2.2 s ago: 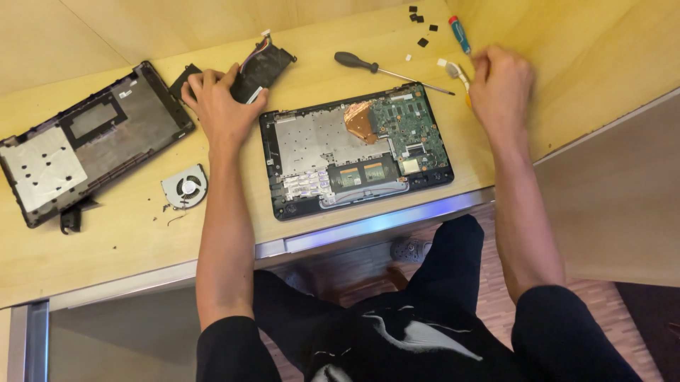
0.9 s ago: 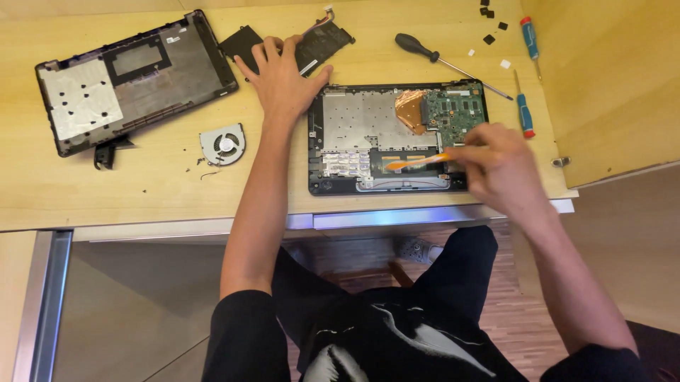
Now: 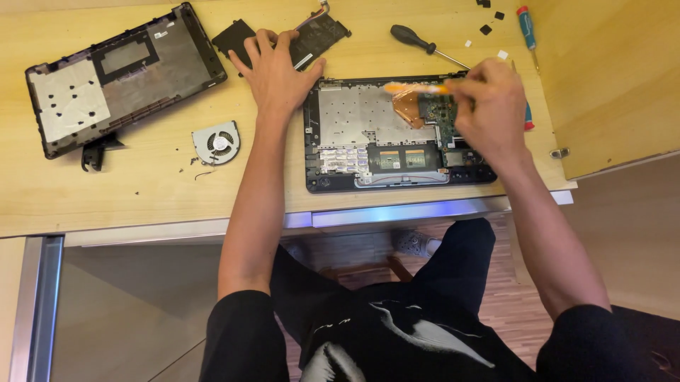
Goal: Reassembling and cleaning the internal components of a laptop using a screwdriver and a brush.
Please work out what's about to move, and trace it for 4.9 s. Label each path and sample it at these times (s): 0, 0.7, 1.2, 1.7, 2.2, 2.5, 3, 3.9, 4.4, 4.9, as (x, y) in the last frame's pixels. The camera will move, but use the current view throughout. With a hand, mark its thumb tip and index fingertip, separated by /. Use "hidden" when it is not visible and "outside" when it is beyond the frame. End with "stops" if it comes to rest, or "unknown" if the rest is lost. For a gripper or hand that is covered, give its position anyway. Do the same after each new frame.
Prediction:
orange and white toothbrush: (433, 89) (397, 128) (399, 131) (471, 142) (478, 154) (476, 154) (450, 169) (359, 86) (352, 92) (423, 83)
left hand: (322, 60)/(295, 36) (319, 61)/(294, 37) (318, 60)/(296, 38) (319, 61)/(297, 40) (319, 61)/(297, 40) (318, 61)/(298, 40) (318, 60)/(298, 40) (304, 55)/(298, 45) (329, 58)/(293, 34) (335, 72)/(278, 9)
right hand: (452, 97)/(440, 86) (415, 110)/(409, 108) (425, 120)/(414, 115) (499, 137)/(484, 133) (505, 155)/(489, 149) (501, 154)/(486, 153) (478, 165)/(461, 160) (377, 87)/(361, 84) (377, 91)/(359, 88) (441, 92)/(427, 86)

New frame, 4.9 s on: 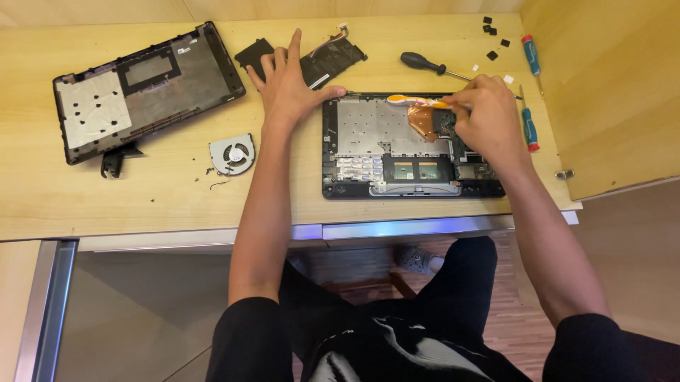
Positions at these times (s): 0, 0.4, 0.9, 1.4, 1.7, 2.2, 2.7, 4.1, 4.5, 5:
orange and white toothbrush: (433, 103) (411, 97) (399, 96) (408, 98) (409, 94) (425, 95) (439, 95) (418, 89) (367, 94) (468, 54)
black laptop battery: (308, 67) (309, 66) (309, 66) (309, 69) (312, 65) (313, 67) (315, 67) (315, 65) (322, 70) (325, 71)
left hand: (350, 91)/(298, 33) (340, 90)/(305, 37) (340, 91)/(303, 40) (340, 92)/(305, 39) (340, 92)/(306, 39) (339, 92)/(308, 42) (339, 92)/(307, 44) (338, 93)/(313, 45) (326, 106)/(314, 49) (318, 74)/(311, 45)
right hand: (451, 112)/(438, 106) (434, 94)/(421, 90) (423, 92)/(408, 91) (430, 92)/(416, 92) (429, 89)/(416, 89) (452, 91)/(436, 90) (467, 95)/(452, 95) (435, 85)/(423, 87) (389, 95)/(381, 95) (484, 68)/(476, 53)

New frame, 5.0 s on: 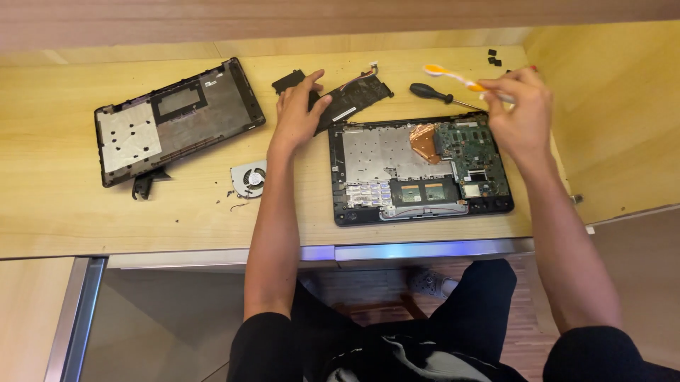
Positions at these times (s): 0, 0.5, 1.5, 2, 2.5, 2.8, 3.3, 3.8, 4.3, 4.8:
orange and white toothbrush: (471, 84) (495, 111) (491, 117) (491, 117) (493, 117) (491, 119) (492, 118) (509, 112) stops
black laptop battery: (336, 100) (333, 102) (407, 186) (404, 186) (406, 187) (405, 186) (404, 190) (397, 188) (394, 186) (389, 187)
tiny black screw: (217, 202) (217, 202) (217, 202) (289, 114) (218, 202) stops
left hand: (329, 102)/(324, 76) (335, 126)/(326, 92) (399, 221)/(399, 173) (396, 220)/(399, 173) (409, 215)/(407, 171) (414, 211)/(408, 170) (380, 216)/(386, 178) (380, 213)/(385, 196) (407, 237)/(401, 188) (364, 240)/(353, 222)
right hand: (487, 95)/(479, 82) (518, 113)/(514, 108) (515, 121)/(510, 112) (517, 121)/(511, 113) (518, 122)/(513, 114) (519, 124)/(511, 116) (504, 130)/(503, 124) (425, 208)/(408, 177) (423, 209)/(413, 177) (388, 216)/(375, 183)

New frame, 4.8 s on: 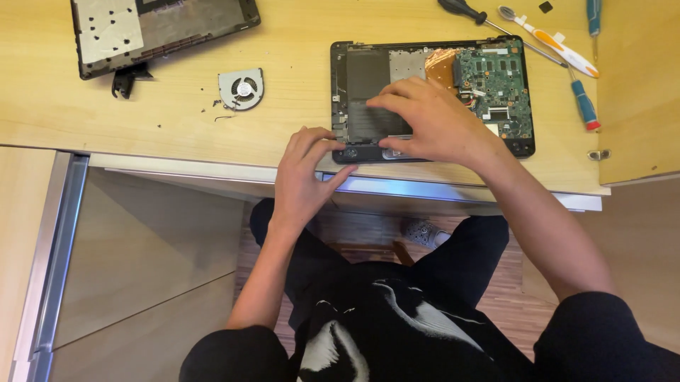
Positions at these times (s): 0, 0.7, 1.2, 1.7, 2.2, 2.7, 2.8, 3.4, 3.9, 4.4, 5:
left hand: (354, 171)/(343, 149) (352, 166)/(344, 147) (357, 167)/(351, 126) (388, 161)/(378, 126) (348, 139)/(328, 90) (355, 146)/(334, 88) (355, 145)/(336, 87) (428, 130)/(432, 126) (426, 135)/(440, 109) (432, 133)/(446, 97) (431, 130)/(449, 85)
right hand: (382, 147)/(373, 108) (382, 147)/(376, 129) (391, 151)/(374, 137) (403, 150)/(392, 126) (402, 151)/(392, 122) (401, 150)/(388, 129) (402, 150)/(389, 130) (494, 113)/(492, 95) (482, 104)/(476, 91) (596, 89)/(591, 75) (608, 110)/(612, 93)

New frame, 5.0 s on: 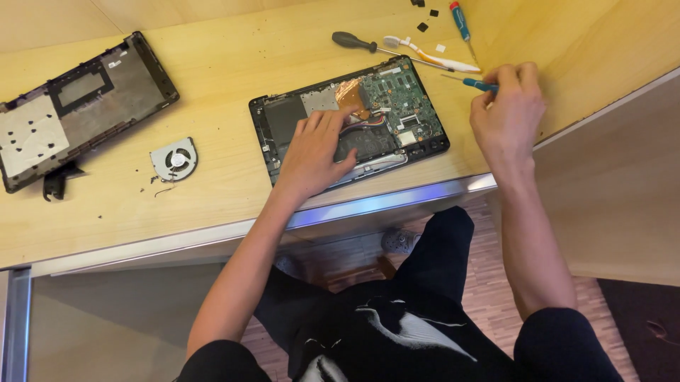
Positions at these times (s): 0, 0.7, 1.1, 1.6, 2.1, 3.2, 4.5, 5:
large black-handled screwdriver: (384, 51) (384, 51) (393, 19) (451, 62) (451, 56) (455, 59) (410, 114) (411, 119)
small teal screwdriver with red cap: (478, 84) hidden hidden hidden hidden (453, 73) stops
left hand: (355, 151)/(357, 109) (357, 148)/(354, 108) (360, 139)/(354, 100) (131, 163)/(135, 151) (138, 183)/(140, 185) (294, 156)/(293, 159) (324, 135)/(320, 136) (370, 111)/(364, 111)
right hand: (492, 96)/(489, 82) (422, 57)/(418, 54) (422, 30)/(424, 28) (427, 39)/(421, 37) (425, 40)/(418, 37) (416, 44)/(404, 40) (386, 88)/(388, 109) (390, 92)/(392, 112)

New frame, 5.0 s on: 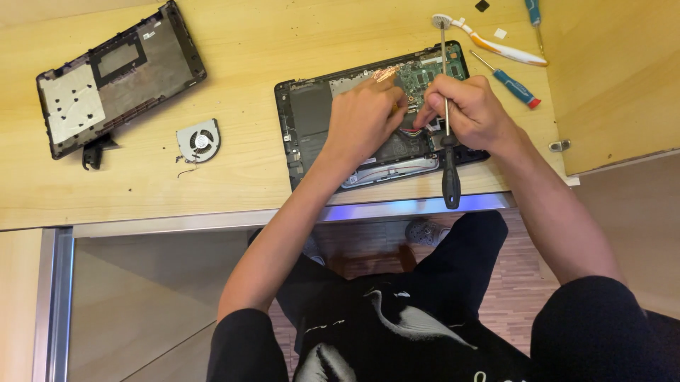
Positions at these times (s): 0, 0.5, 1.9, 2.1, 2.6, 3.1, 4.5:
large black-handled screwdriver: (447, 127) (448, 126) (485, 47) (441, 44) (420, 47) (437, 43) (433, 58)
left hand: (403, 111)/(396, 111) (399, 110)/(394, 112) (397, 116)/(401, 116) (395, 102)/(401, 101) (416, 101)/(414, 103) (416, 97)/(411, 102) (410, 100)/(425, 98)
right hand: (426, 95)/(426, 117) (425, 94)/(422, 117) (430, 76)/(423, 93) (404, 79)/(415, 99) (398, 85)/(397, 83) (398, 87)/(406, 82) (403, 85)/(402, 83)

